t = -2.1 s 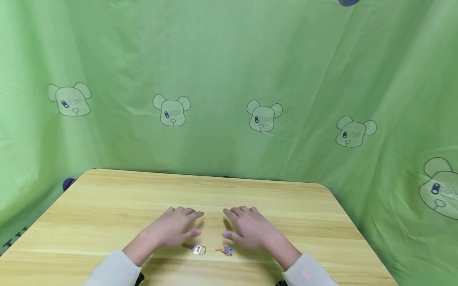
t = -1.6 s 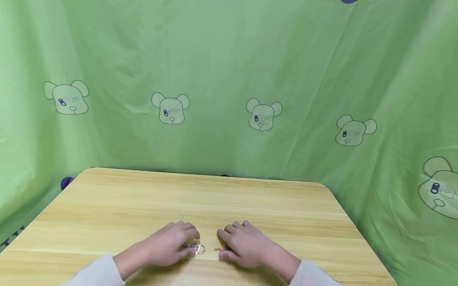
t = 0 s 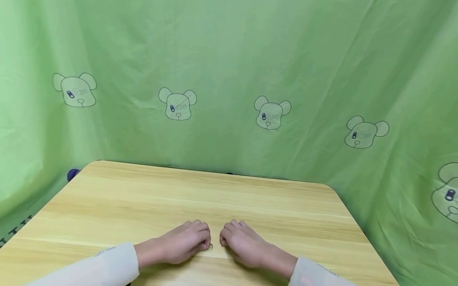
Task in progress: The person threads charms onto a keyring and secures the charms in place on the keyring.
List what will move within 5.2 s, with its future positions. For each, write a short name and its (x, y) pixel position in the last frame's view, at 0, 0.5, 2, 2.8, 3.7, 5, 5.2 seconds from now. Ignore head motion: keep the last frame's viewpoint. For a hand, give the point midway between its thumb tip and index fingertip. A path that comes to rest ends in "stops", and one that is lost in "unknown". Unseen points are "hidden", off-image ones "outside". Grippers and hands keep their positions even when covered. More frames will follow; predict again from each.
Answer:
silver key on a keyring: (210, 246) (210, 238) (214, 199) (218, 197) stops
left hand: (218, 247) (219, 233) (224, 192) (228, 188) stops
right hand: (235, 241) (233, 230) (236, 190) stops

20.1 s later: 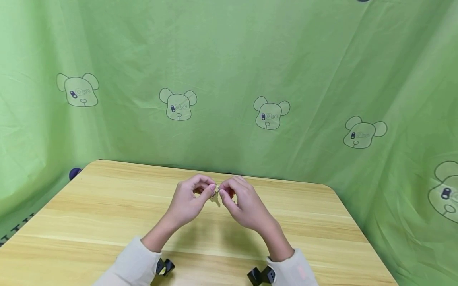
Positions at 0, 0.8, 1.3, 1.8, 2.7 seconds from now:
silver key on a keyring: (215, 197) (213, 198) (213, 196) (212, 195) (202, 221)
small red and blue charm: (231, 194) (232, 194) (230, 195) (230, 195) (216, 223)
left hand: (226, 186) (227, 186) (225, 185) (224, 184) (212, 216)
right hand: (232, 192) (232, 191) (231, 192) (230, 192) (225, 226)

